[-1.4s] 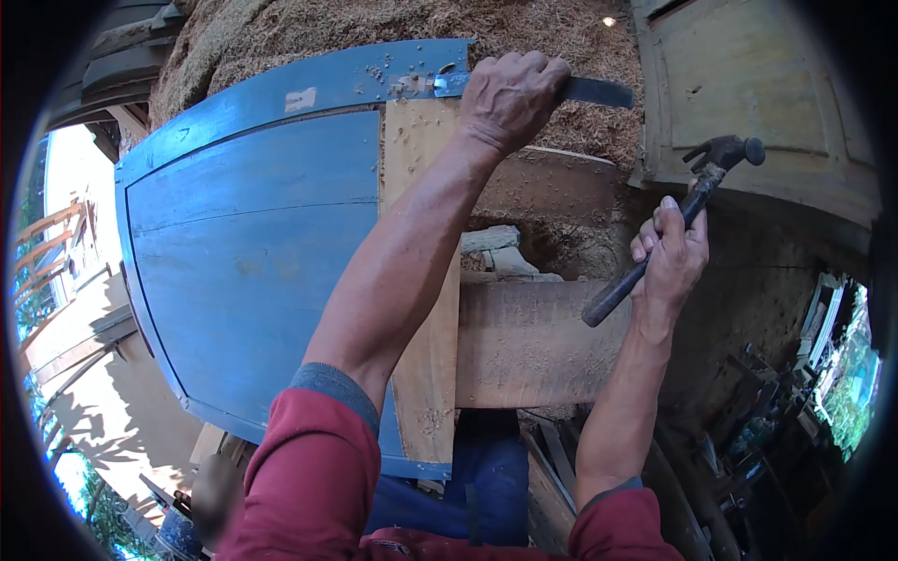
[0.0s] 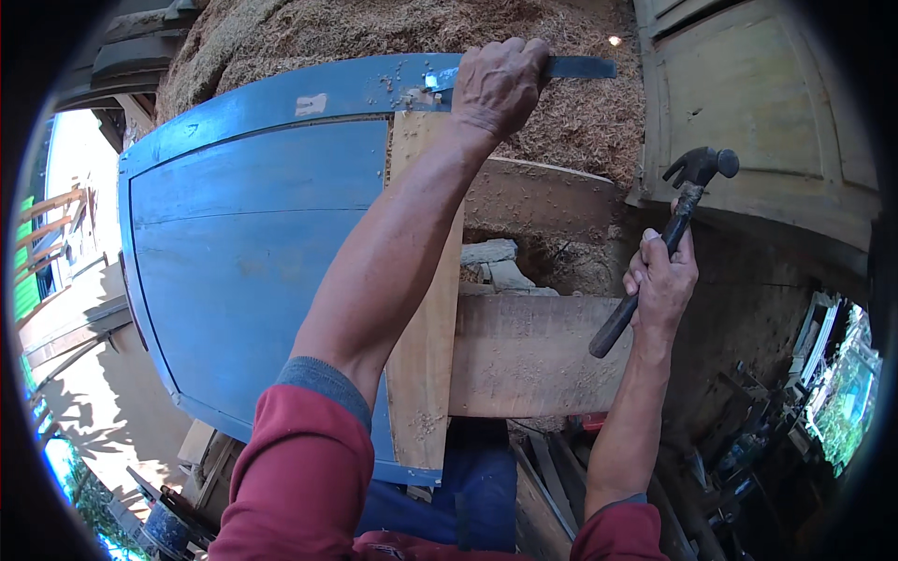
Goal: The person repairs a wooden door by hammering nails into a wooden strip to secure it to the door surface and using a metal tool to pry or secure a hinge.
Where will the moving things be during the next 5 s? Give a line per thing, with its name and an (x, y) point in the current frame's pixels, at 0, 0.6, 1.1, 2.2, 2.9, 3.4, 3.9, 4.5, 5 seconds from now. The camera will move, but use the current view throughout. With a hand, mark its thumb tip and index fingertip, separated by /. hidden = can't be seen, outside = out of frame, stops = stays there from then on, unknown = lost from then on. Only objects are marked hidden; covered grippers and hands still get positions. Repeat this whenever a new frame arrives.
claw hammer with black handle: (673, 234) (623, 162) (653, 207) (571, 244) (663, 327) (633, 29) (206, 92) hidden hidden
flat metal chisel blade: (522, 70) (525, 80) (513, 59) (504, 128) outside (338, 89) (330, 93) (336, 90) (349, 74)
left hand: (546, 63)/(538, 60) (549, 75)/(540, 72) (543, 58)/(531, 56) (528, 131)/(522, 125) (417, 23)/(421, 28) (335, 72)/(327, 85) (349, 72)/(337, 90) (344, 66)/(338, 87) (359, 59)/(349, 83)
right hand: (651, 232)/(669, 204) (612, 167)/(628, 142) (626, 208)/(642, 179) (554, 254)/(579, 231) (640, 326)/(666, 295) (584, 68)/outside (209, 55)/(218, 46) (159, 80)/(171, 71) (185, 76)/(189, 66)

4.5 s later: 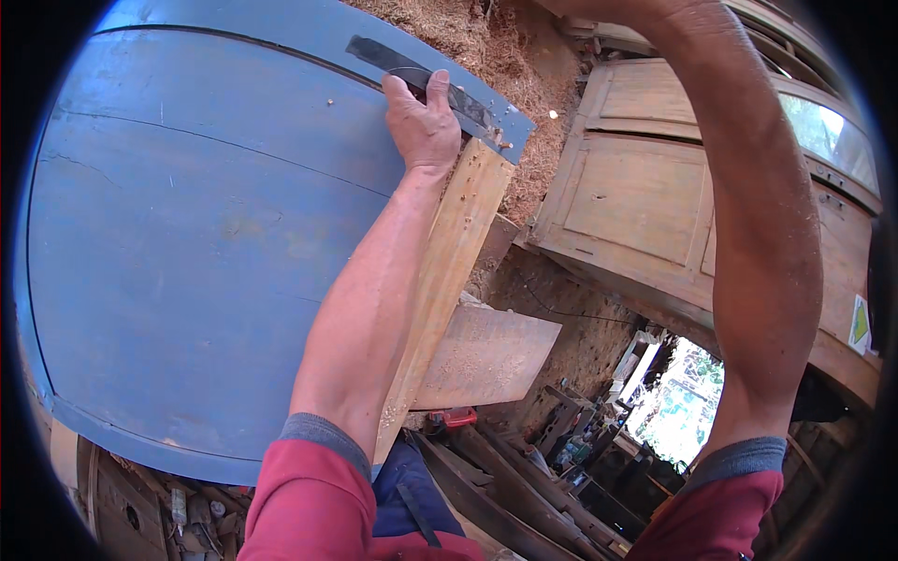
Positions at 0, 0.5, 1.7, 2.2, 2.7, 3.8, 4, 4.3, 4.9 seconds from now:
claw hammer with black handle: hidden hidden (497, 5) outside outside (568, 382) (526, 506) (456, 497) (437, 497)
flat metal chisel blade: (425, 81) (448, 78) (434, 88) (439, 94) (446, 97) (338, 219) (218, 389) (221, 465) (184, 506)
left hand: (454, 70)/(425, 79) (469, 75)/(440, 85) (463, 88)/(439, 95) (462, 92)/(436, 100) (467, 97)/(441, 107) (326, 208)/(333, 209) (215, 370)/(227, 380) (238, 463)/(232, 457) (203, 509)/(189, 499)
right hand: outside outside (491, 3)/outside outside (453, 14)/outside (544, 402)/(548, 394) (495, 513)/(497, 507) (452, 502)/(454, 498) (429, 507)/(434, 505)

